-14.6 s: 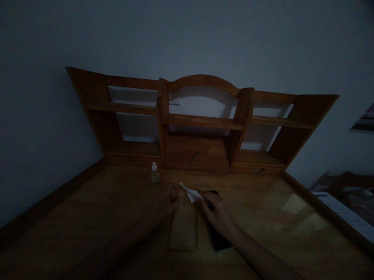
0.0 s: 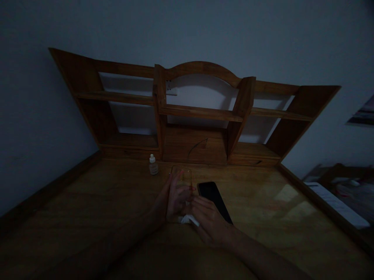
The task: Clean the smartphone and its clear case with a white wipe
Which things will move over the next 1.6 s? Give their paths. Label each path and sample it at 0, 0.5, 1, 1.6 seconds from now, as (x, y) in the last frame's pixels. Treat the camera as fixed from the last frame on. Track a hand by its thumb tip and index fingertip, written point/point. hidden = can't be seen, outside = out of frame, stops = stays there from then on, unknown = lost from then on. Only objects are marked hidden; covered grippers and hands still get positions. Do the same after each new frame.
white wipe: (190, 221) (197, 194) (195, 197) (199, 196)
clear phone case: hidden (166, 190) (173, 193) (181, 196)
right hand: (193, 223)/(181, 214) (203, 191)/(196, 191) (201, 192)/(196, 195) (205, 188)/(200, 192)

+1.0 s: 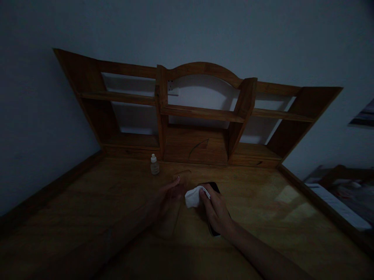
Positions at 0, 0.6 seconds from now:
clear phone case: (174, 192) (182, 196)

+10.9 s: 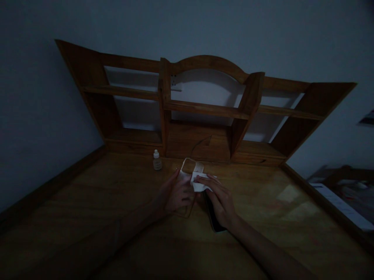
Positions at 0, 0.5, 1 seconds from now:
white wipe: (201, 182) (185, 207) (204, 174)
right hand: (210, 190)/(198, 181) (195, 214)/(181, 210) (212, 187)/(203, 173)

